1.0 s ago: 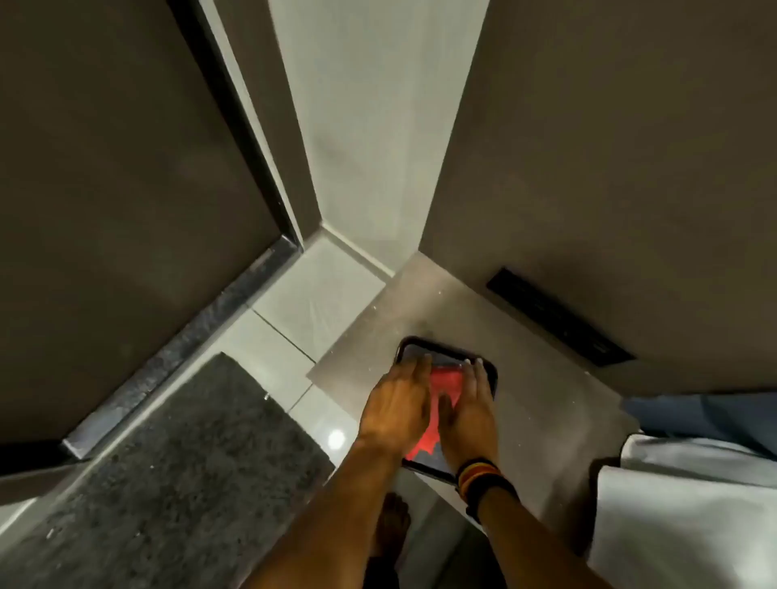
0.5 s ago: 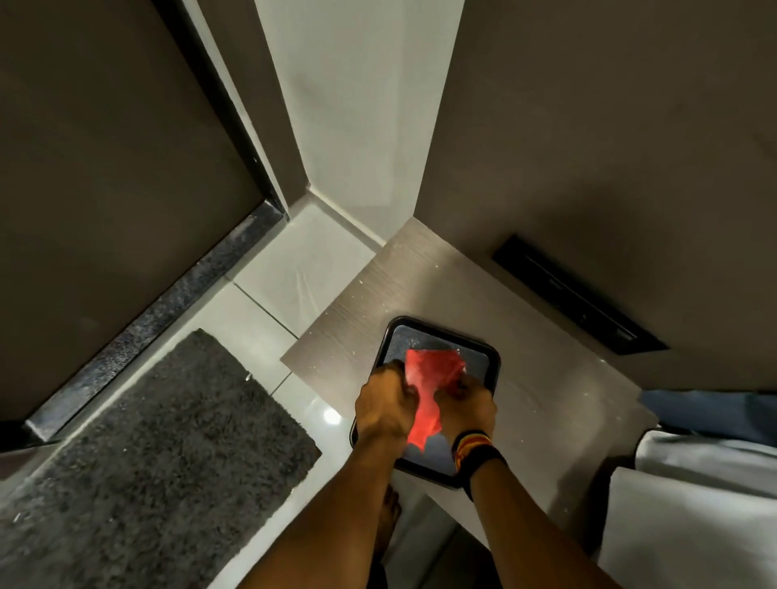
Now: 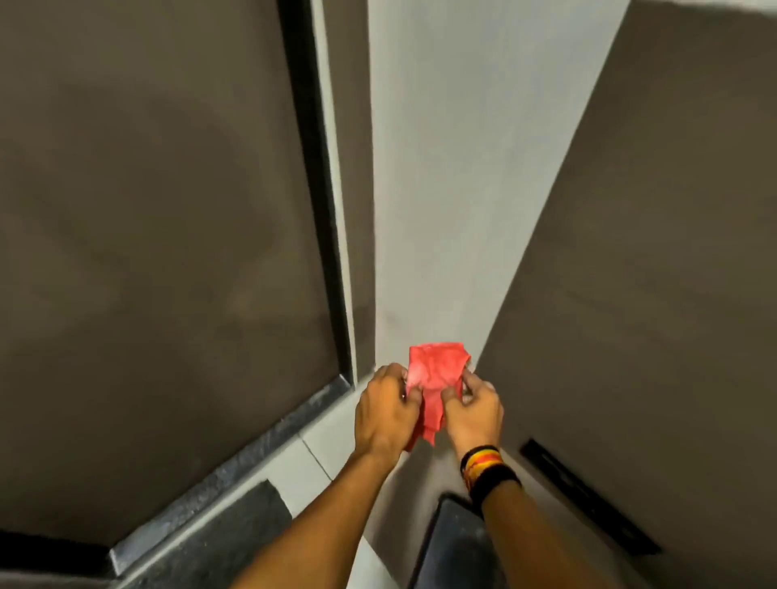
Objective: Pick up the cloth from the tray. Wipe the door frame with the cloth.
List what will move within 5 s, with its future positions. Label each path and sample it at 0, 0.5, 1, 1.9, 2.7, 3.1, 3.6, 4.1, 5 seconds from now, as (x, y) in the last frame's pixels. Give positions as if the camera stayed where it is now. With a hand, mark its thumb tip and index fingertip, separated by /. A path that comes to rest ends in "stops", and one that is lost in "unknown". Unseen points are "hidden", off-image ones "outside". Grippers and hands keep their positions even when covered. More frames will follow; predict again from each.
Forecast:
left hand: (415, 384)/(409, 391) outside unknown
right hand: (448, 388)/(456, 369) outside unknown

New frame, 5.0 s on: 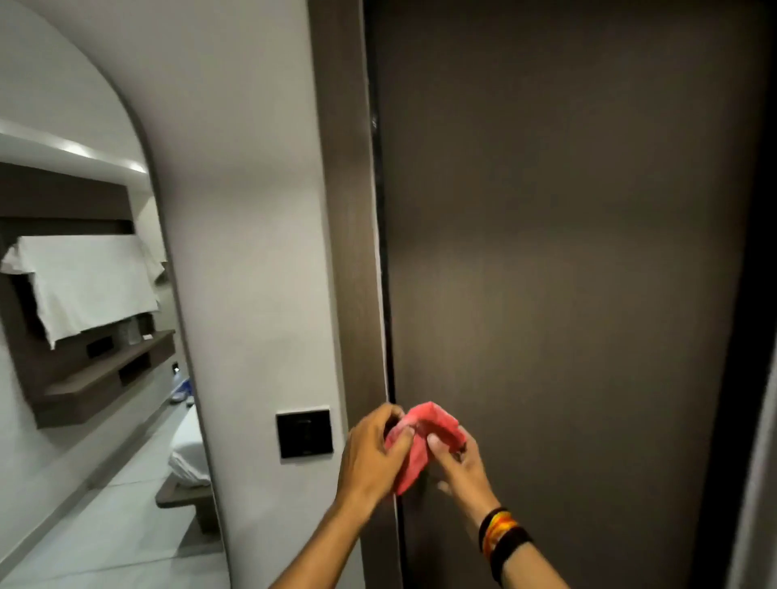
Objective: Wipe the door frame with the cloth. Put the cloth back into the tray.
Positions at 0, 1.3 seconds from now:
red cloth: (421, 440) outside
left hand: (409, 434)/(405, 432) outside
right hand: (423, 442)/(439, 425) outside

